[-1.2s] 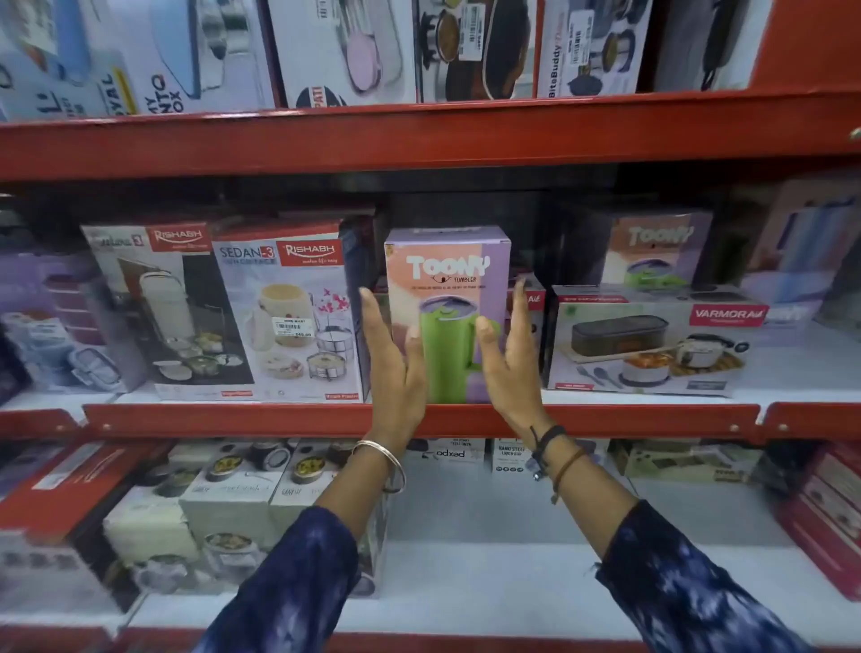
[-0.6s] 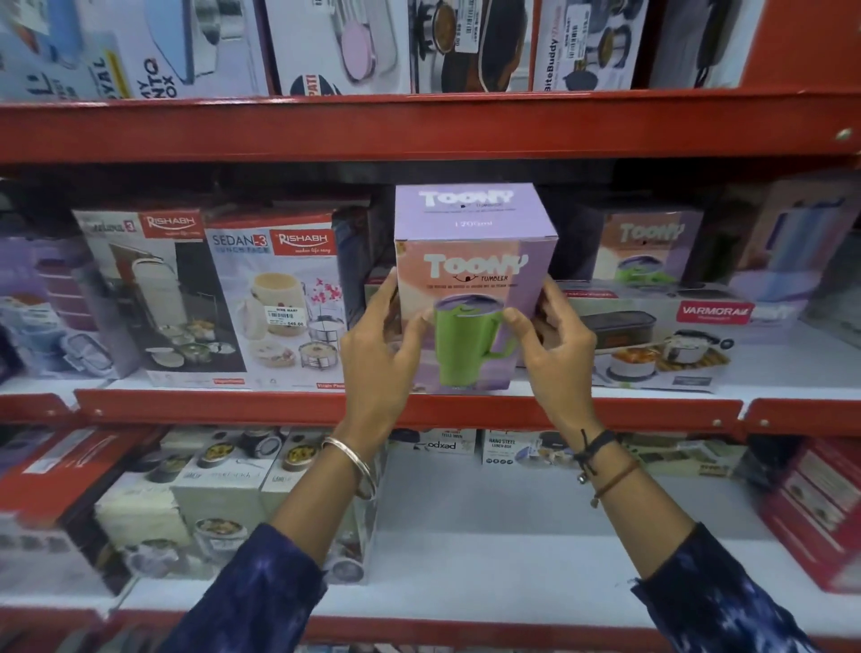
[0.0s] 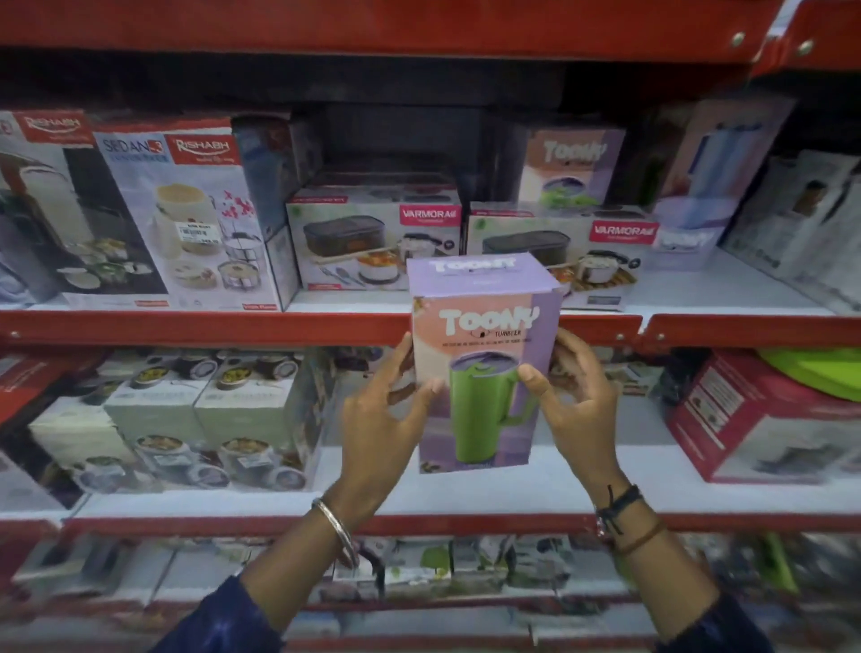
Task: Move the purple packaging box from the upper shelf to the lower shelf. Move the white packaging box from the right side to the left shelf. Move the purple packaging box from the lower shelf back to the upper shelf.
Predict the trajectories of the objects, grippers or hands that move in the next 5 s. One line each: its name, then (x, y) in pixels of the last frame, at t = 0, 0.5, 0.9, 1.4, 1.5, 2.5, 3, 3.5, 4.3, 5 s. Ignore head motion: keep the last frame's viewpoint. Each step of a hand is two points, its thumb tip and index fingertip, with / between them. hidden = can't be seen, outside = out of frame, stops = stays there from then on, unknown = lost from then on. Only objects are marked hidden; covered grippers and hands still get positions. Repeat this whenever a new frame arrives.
purple Toony tumbler box: (480, 370) (492, 435) (489, 441) stops
white Varmora lunch box package: (562, 254) (562, 254) (562, 254) (562, 254) (562, 254) (507, 282) (469, 344) (422, 285) (373, 267) (370, 268)
left hand: (439, 382)/(408, 328) (453, 460)/(441, 418) (453, 465)/(444, 427) (470, 334)/(471, 304) (476, 292)/(472, 262) (390, 287)/(378, 263) (359, 349)/(349, 328) (314, 306)/(290, 270) (345, 287)/(315, 245) (426, 404)/(414, 372)
right hand: (525, 364)/(547, 323) (522, 452)/(533, 415) (521, 456)/(528, 421) (617, 320)/(631, 299) (639, 280)/(659, 258) (620, 291)/(620, 267) (577, 347)/(577, 325) (522, 299)/(540, 267) (457, 279)/(470, 241) (543, 398)/(540, 380)

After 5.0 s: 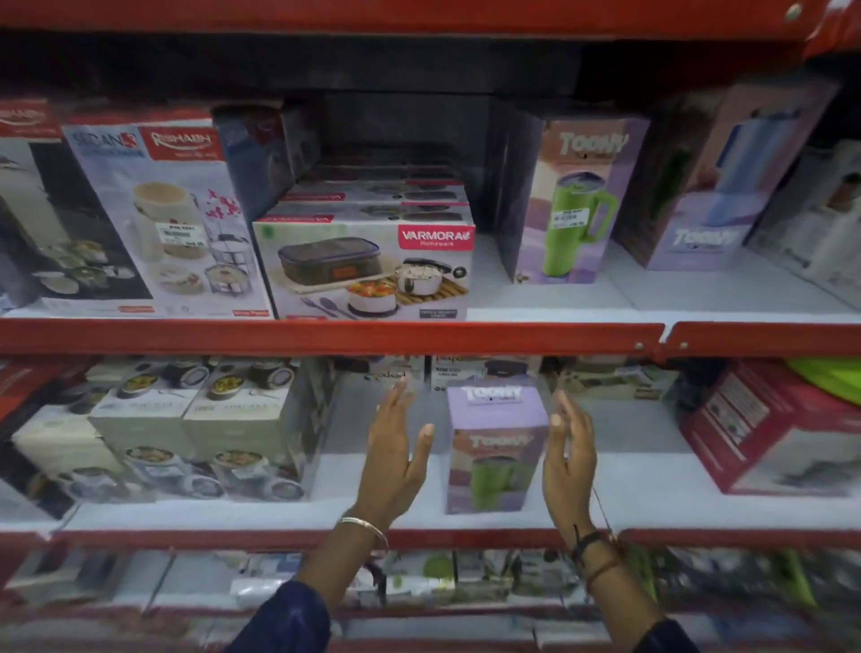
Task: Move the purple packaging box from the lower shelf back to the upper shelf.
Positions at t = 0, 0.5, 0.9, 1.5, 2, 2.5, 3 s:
purple Toony tumbler box: (494, 451) (496, 456) (516, 448) (524, 423) (623, 264) (614, 231) (594, 230)
left hand: (430, 422)/(417, 385) (455, 487)/(450, 460) (469, 483)/(460, 451) (466, 431)/(461, 403) (534, 312)/(522, 270) (558, 255)/(545, 226) (532, 292)/(563, 215)
right hand: (559, 416)/(554, 393) (544, 485)/(539, 454) (575, 480)/(576, 448) (590, 422)/(589, 384) (646, 321)/(691, 261) (638, 266)/(673, 222) (617, 265)/(647, 208)

